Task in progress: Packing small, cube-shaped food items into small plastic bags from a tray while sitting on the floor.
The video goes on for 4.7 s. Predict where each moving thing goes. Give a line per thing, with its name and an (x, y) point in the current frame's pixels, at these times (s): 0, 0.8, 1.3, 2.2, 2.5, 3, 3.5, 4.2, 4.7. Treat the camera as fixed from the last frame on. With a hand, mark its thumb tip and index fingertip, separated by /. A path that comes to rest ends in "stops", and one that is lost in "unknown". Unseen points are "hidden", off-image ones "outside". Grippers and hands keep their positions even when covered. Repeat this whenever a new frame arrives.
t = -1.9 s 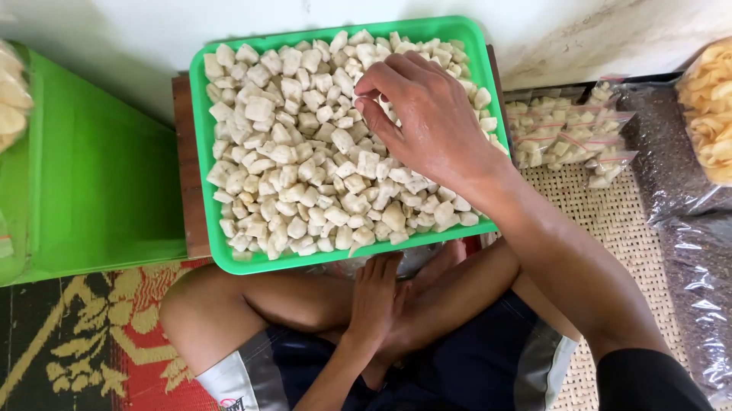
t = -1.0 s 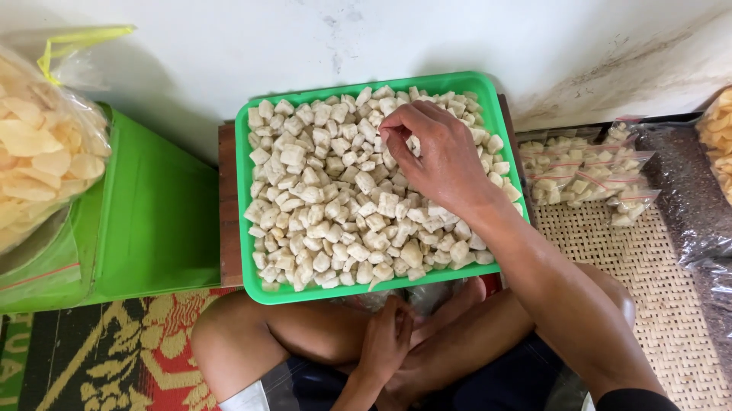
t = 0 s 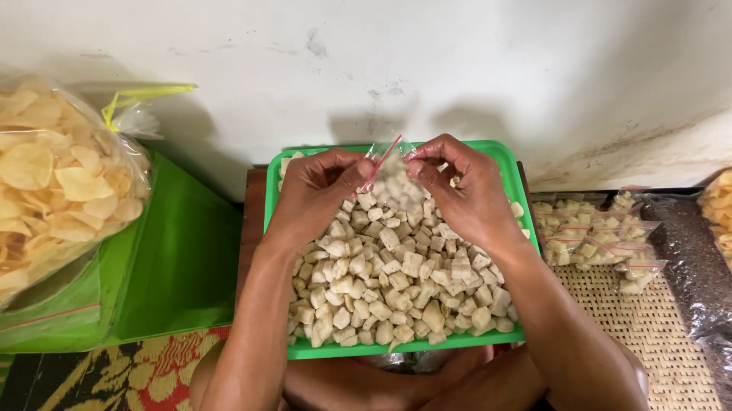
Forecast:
small clear zip bag with red seal: (391, 174) (381, 162) (385, 163) (392, 180) (381, 182) (376, 203) (338, 171) (356, 179) (379, 192)
off-white food cube: hidden hidden hidden hidden hidden hidden (384, 240) (396, 187) (380, 188)
left hand: (368, 169)/(371, 170) (398, 197)/(381, 172) (390, 189)/(388, 183) (376, 182)/(369, 170) (398, 217)/(390, 126) (380, 217)/(390, 173) (353, 175)/(343, 145) (358, 185)/(358, 153) (370, 202)/(383, 164)
right hand: (412, 167)/(410, 160) (383, 187)/(395, 186) (400, 178)/(392, 178) (413, 180)/(415, 183) (417, 191)/(391, 183) (398, 203)/(376, 194) (389, 251)/(391, 236) (415, 189)/(412, 175) (397, 187)/(397, 177)

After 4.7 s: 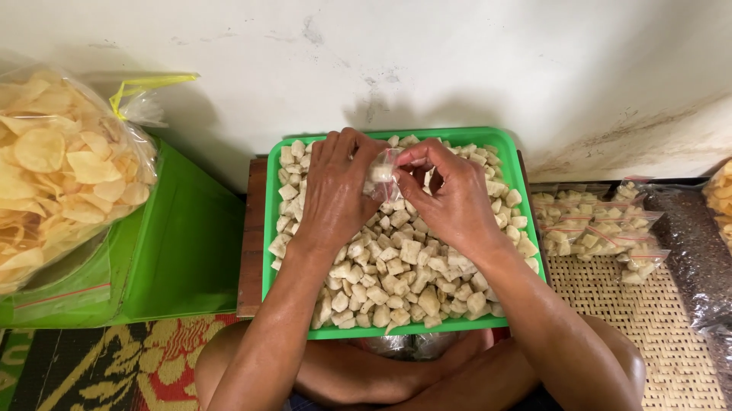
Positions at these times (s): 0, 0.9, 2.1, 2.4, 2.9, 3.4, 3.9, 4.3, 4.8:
small clear zip bag with red seal: (382, 177) (368, 170) (344, 153) (350, 158) (375, 175) (378, 167) (352, 155) (347, 152) (378, 170)
off-white food cube: hidden hidden (375, 188) (404, 158) (372, 176) hidden hidden hidden hidden
off-white food cube: hidden hidden hidden hidden hidden hidden hidden (376, 228) (388, 167)
left hand: (373, 188)/(386, 149) (393, 173)/(388, 151) (365, 153)/(346, 133) (363, 158)/(352, 136) (387, 181)/(386, 153) (385, 185)/(385, 146) (366, 157)/(355, 125) (372, 150)/(349, 125) (387, 190)/(384, 142)
right hand: (400, 171)/(400, 161) (363, 190)/(365, 174) (384, 194)/(382, 176) (413, 166)/(418, 146) (387, 175)/(370, 162) (380, 186)/(389, 180) (388, 181)/(396, 159) (381, 231)/(381, 220) (390, 173)/(398, 158)

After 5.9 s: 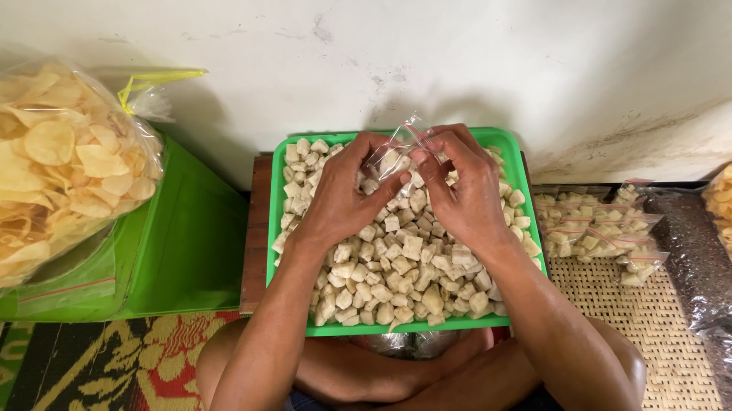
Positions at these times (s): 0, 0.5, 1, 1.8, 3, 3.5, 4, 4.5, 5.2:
small clear zip bag with red seal: (395, 154) (395, 157) (392, 160) (345, 145) (379, 182) (385, 182) (378, 180) (376, 169) (386, 170)
off-white food cube: hidden hidden hidden (414, 168) (395, 162) (398, 160) hidden hidden hidden
left hand: (405, 178)/(397, 148) (395, 172)/(384, 167) (381, 159)/(377, 154) (371, 150)/(352, 141) (410, 197)/(388, 182) (410, 203)/(393, 187) (408, 196)/(396, 175) (402, 187)/(376, 119) (417, 193)/(397, 122)
right hand: (415, 149)/(416, 156) (417, 149)/(416, 150) (422, 146)/(418, 132) (422, 174)/(413, 159) (402, 165)/(395, 149) (408, 160)/(403, 143) (427, 158)/(415, 154) (404, 170)/(408, 171) (409, 162)/(416, 170)

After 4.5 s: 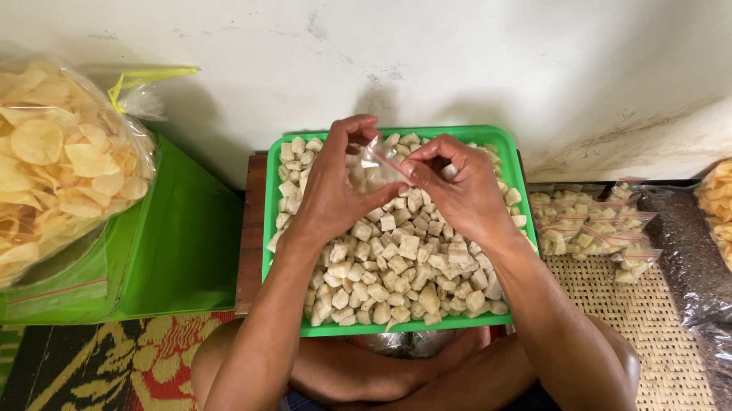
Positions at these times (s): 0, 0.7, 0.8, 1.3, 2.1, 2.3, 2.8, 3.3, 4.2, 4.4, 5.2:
small clear zip bag with red seal: (375, 167) (386, 168) (386, 165) (380, 162) (381, 162) (383, 163) (387, 167) (389, 165) (386, 167) (387, 166) (390, 159)
off-white food cube: hidden hidden hidden hidden (436, 142) (428, 142) (398, 154) hidden hidden hidden hidden
left hand: (401, 185)/(375, 117) (416, 191)/(396, 120) (415, 187)/(396, 121) (406, 177)/(390, 118) (405, 174)/(388, 119) (408, 177)/(392, 123) (406, 182)/(399, 123) (401, 183)/(397, 122) (383, 151)/(390, 141) (379, 147)/(383, 144) (374, 146)/(377, 143)
right hand: (404, 168)/(407, 169) (409, 160)/(415, 168) (412, 154)/(418, 164) (436, 154)/(424, 145) (424, 139)/(436, 122) (416, 144)/(427, 122) (399, 158)/(402, 140) (401, 158)/(398, 155) (400, 161)/(397, 159) (387, 180)/(387, 166) (398, 164)/(391, 157)

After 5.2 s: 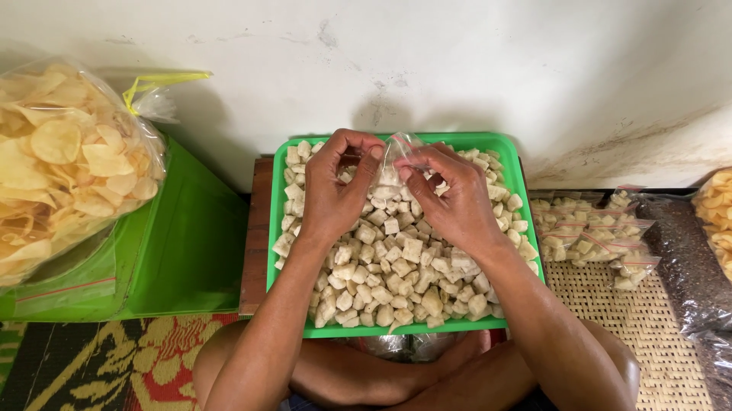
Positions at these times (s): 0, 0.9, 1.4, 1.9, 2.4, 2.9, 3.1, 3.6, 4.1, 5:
small clear zip bag with red seal: (393, 163) (373, 158) (364, 152) (370, 156) (392, 173) (381, 166) (359, 155) (364, 157) (365, 158) (381, 171)
off-white food cube: hidden hidden (389, 228) (422, 149) (393, 171) hidden hidden hidden hidden hidden
off-white food cube: hidden hidden hidden hidden hidden hidden hidden (376, 205) (379, 204) (384, 173)
left hand: (379, 149)/(381, 146) (393, 168)/(375, 132) (383, 157)/(355, 121) (387, 171)/(372, 121) (409, 192)/(407, 146) (398, 179)/(393, 140) (379, 152)/(361, 114) (384, 160)/(366, 117) (386, 160)/(365, 115) (396, 188)/(395, 138)
right hand: (402, 168)/(395, 161) (406, 167)/(403, 137) (394, 235)/(397, 223) (424, 151)/(438, 142) (402, 161)/(402, 160) (410, 156)/(396, 157) (412, 165)/(412, 148) (385, 217)/(384, 201) (388, 208)/(385, 202) (397, 172)/(388, 162)

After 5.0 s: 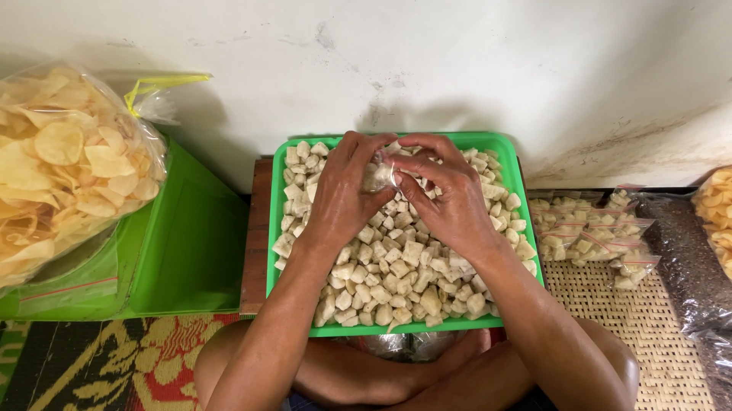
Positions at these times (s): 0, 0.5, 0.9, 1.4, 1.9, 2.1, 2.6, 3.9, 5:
small clear zip bag with red seal: (381, 171) (384, 175) (388, 183) (387, 179) (382, 164) (374, 162) (358, 147) (367, 153) (377, 162)
off-white food cube: hidden hidden hidden hidden hidden hidden hidden (413, 148) (382, 149)
left hand: (396, 188)/(395, 138) (407, 192)/(394, 127) (386, 158)/(389, 161) (385, 157)/(387, 144) (403, 189)/(382, 126) (394, 172)/(381, 130) (372, 154)/(351, 122) (382, 162)/(364, 115) (395, 173)/(385, 130)
right hand: (397, 172)/(388, 162) (403, 164)/(396, 167) (396, 172)/(404, 174) (400, 167)/(400, 173) (388, 184)/(385, 148) (398, 173)/(390, 138) (411, 173)/(402, 163) (417, 151)/(432, 142) (395, 167)/(388, 153)

